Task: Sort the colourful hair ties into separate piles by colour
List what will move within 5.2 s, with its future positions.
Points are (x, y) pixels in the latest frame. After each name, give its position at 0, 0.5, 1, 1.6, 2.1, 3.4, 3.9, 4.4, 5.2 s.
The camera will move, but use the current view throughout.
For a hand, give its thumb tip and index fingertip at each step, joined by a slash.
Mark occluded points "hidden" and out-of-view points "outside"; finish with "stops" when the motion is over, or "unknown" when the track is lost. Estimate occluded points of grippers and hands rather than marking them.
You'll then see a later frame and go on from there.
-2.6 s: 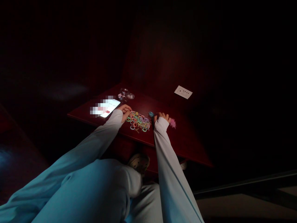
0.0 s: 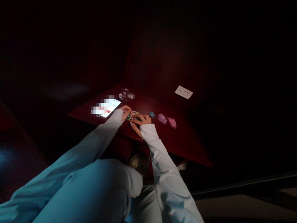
purple hair tie: hidden hidden (132, 119) (134, 120) (158, 115) hidden hidden hidden hidden
left hand: (129, 111)/(130, 112) (129, 112)/(129, 111) (131, 119)/(125, 123) (134, 117)/(131, 123) (136, 116)/(132, 123) (127, 117)/(133, 116) (129, 117)/(132, 116) (130, 118)/(134, 115) (131, 119)/(134, 117)
right hand: (130, 123)/(128, 121) (131, 123)/(130, 122) (132, 123)/(130, 122) (133, 121)/(133, 120) (158, 114)/(157, 116) (142, 116)/(138, 119) (142, 116)/(139, 118) (140, 118)/(137, 117) (140, 119)/(137, 118)

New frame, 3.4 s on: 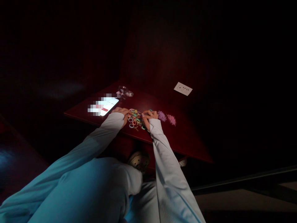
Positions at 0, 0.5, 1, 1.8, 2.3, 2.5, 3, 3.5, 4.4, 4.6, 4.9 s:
left hand: (126, 115)/(131, 114) (127, 115)/(130, 114) (128, 116)/(132, 113) (129, 117)/(132, 115) (129, 118)/(132, 117) (129, 118)/(133, 117) (131, 118)/(133, 117) (130, 118)/(133, 117) (136, 110)/(136, 114) (134, 110)/(136, 115) (133, 113)/(135, 116)
right hand: (141, 114)/(137, 117) (141, 113)/(138, 116) (139, 116)/(136, 115) (139, 116)/(135, 116) (135, 115)/(134, 114) (134, 116)/(134, 114) (134, 114)/(134, 115) (136, 111)/(135, 114) (138, 109)/(137, 112) (139, 108)/(138, 111) (142, 107)/(138, 112)

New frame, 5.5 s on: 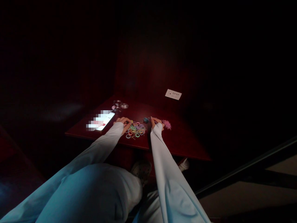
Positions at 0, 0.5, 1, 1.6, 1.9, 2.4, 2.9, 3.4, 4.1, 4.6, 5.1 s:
purple hair tie: hidden hidden hidden hidden (141, 126) (151, 124) hidden hidden hidden hidden hidden
left hand: (129, 123)/(130, 124) (129, 123)/(130, 123) (128, 123)/(129, 123) (126, 122)/(128, 122) (132, 130)/(137, 128) (133, 132)/(136, 132) stops
right hand: (150, 116)/(149, 119) (150, 116)/(149, 117) (151, 116)/(148, 119) (163, 117)/(156, 120) (146, 124)/(142, 125) (154, 126)/(150, 126) (152, 124)/(150, 121) (153, 124)/(152, 121) (152, 124)/(152, 121) (152, 123)/(151, 120) (144, 129)/(140, 131)

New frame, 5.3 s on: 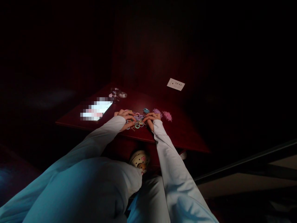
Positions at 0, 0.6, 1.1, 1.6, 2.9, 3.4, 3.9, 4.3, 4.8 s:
purple hair tie: hidden hidden (135, 123) (135, 121) (149, 112) hidden hidden hidden hidden
left hand: (134, 122)/(135, 122) (132, 121)/(134, 122) (132, 121)/(134, 122) (133, 120)/(134, 121) (134, 118)/(134, 120) (133, 119)/(133, 120) (133, 121)/(135, 116) (134, 122)/(137, 121) (136, 122)/(137, 121)
right hand: (146, 119)/(141, 122) (138, 123)/(137, 122) (133, 124)/(135, 124) (134, 122)/(135, 122) (147, 110)/(147, 113) (149, 107)/(149, 110) (140, 122)/(140, 119) (139, 124)/(138, 122) (137, 120)/(138, 121)

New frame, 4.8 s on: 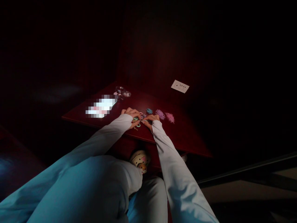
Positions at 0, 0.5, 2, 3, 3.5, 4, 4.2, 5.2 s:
purple hair tie: (142, 120) (143, 117) (145, 117) (144, 122) (145, 122) (154, 110) hidden hidden
left hand: (139, 121)/(140, 120) (139, 120)/(139, 119) (139, 114)/(140, 115) stops
right hand: (140, 120)/(141, 121) (143, 117)/(143, 118) (145, 116)/(145, 116) (143, 124)/(143, 122) (144, 121)/(144, 123) (153, 107)/(153, 111) (150, 106)/(151, 110) (142, 114)/(141, 116)

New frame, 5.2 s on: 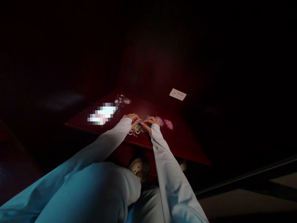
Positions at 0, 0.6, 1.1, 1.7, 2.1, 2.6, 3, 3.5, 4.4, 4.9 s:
purple hair tie: (141, 122) (154, 117) hidden hidden hidden hidden hidden hidden hidden hidden
purple hair tie: hidden hidden hidden (143, 123) (143, 124) (145, 120) (152, 119) hidden hidden hidden
right hand: (141, 120)/(140, 122) (153, 114)/(153, 118) (155, 114)/(153, 118) (145, 122)/(144, 124) (142, 123)/(142, 125) (145, 118)/(141, 124) (150, 118)/(147, 122) (145, 126)/(147, 125) (145, 125)/(146, 126) (148, 122)/(148, 124)

